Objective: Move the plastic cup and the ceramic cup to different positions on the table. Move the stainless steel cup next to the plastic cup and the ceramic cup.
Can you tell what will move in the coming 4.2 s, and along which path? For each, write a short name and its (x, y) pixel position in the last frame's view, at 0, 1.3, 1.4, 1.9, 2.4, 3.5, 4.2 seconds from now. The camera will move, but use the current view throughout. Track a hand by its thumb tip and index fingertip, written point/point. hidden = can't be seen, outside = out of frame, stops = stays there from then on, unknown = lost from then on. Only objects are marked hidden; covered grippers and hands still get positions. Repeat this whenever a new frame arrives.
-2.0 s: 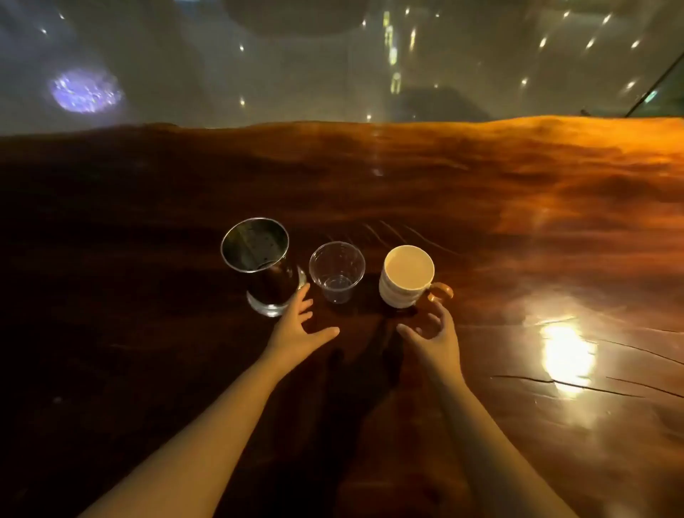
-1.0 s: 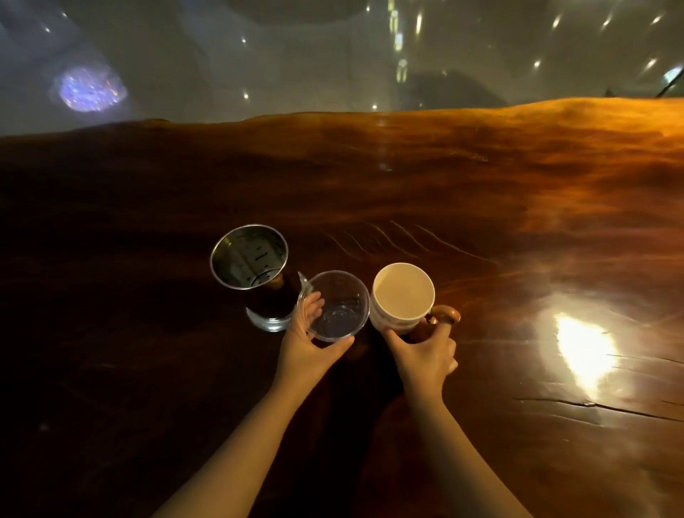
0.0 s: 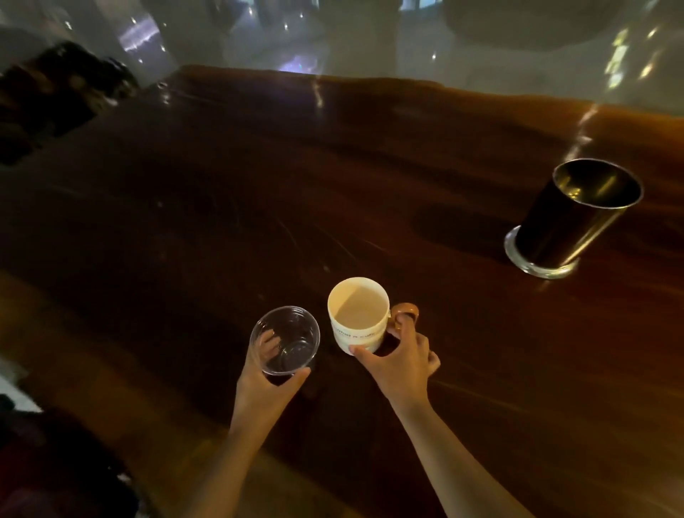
clear plastic cup: (285, 341) (291, 319) stops
white ceramic cup with brown handle: (359, 315) (345, 302) stops
stainless steel cup: (570, 219) (570, 219) (570, 219) (573, 217) (454, 211) (354, 232) (354, 232)
left hand: (310, 371)/(268, 325) (422, 408)/(376, 359) (482, 382)/(444, 331) (580, 229)/(548, 173) (441, 218)/(431, 162) (333, 256)/(306, 202) outside
right hand: (350, 344)/(394, 311) (495, 366)/(531, 329) (546, 342)/(594, 308) (589, 234)/(637, 197) (471, 228)/(507, 180) (369, 246)/(391, 206) outside

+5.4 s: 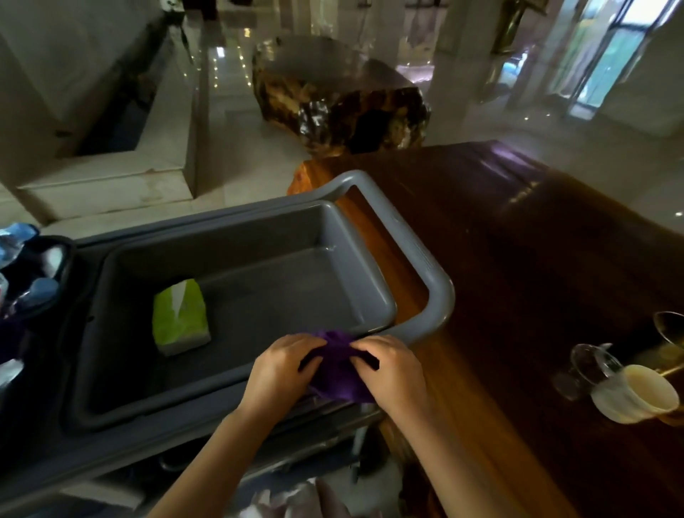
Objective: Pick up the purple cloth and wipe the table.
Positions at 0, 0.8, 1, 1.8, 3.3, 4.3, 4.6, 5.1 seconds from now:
purple cloth: (338, 366) outside outside outside outside outside outside outside
left hand: (316, 358)/(325, 341) outside outside outside outside outside outside outside
right hand: (353, 356)/(350, 342) outside outside outside outside outside outside outside

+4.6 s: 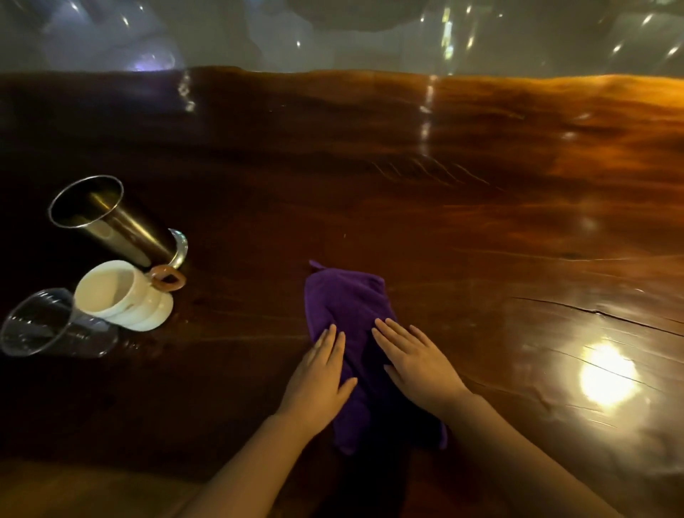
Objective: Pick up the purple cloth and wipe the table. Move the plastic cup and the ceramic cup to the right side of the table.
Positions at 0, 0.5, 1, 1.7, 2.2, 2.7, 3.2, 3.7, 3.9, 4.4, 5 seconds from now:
purple cloth: (363, 358) (367, 392) (256, 352) outside hidden outside outside outside outside hidden hidden
left hand: (355, 371)/(343, 323) (336, 387)/(344, 370) (181, 368)/(183, 352) unknown
right hand: (380, 357)/(369, 322) (387, 386)/(376, 374) (268, 329)/(241, 318) unknown

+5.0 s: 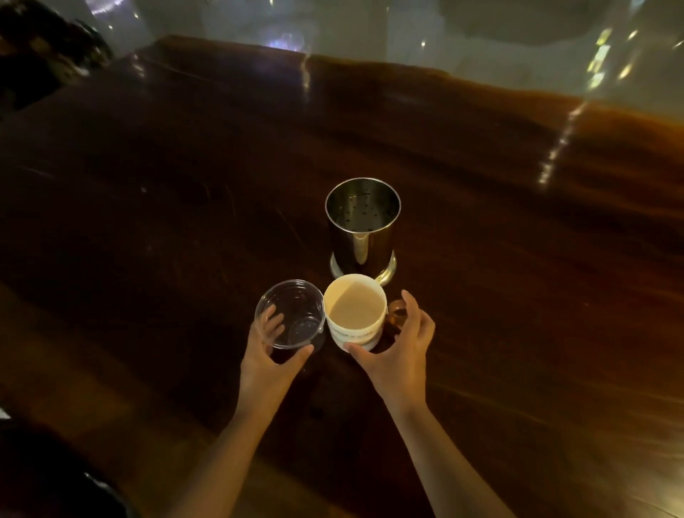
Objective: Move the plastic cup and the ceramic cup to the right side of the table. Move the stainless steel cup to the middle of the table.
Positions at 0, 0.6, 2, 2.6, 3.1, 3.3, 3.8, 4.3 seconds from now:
clear plastic cup: (292, 317) (418, 309) (654, 269) (663, 271) stops
white ceramic cup with brown handle: (355, 312) (501, 312) outside stops
stainless steel cup: (362, 229) (362, 229) (362, 229) (362, 229) (359, 235) (371, 233) (549, 222) (576, 235)
left hand: (313, 349)/(274, 301) (424, 350)/(398, 290) (654, 301)/(623, 242) (466, 338)/(444, 295) (357, 248)/(320, 197) (370, 242)/(350, 192) (549, 230)/(545, 174) (579, 240)/(570, 191)
right hand: (341, 345)/(401, 291) (475, 345)/(572, 308) outside (543, 355)/(609, 311) (369, 245)/(400, 197) (382, 240)/(411, 193) (570, 231)/(618, 185) (601, 242)/(651, 204)

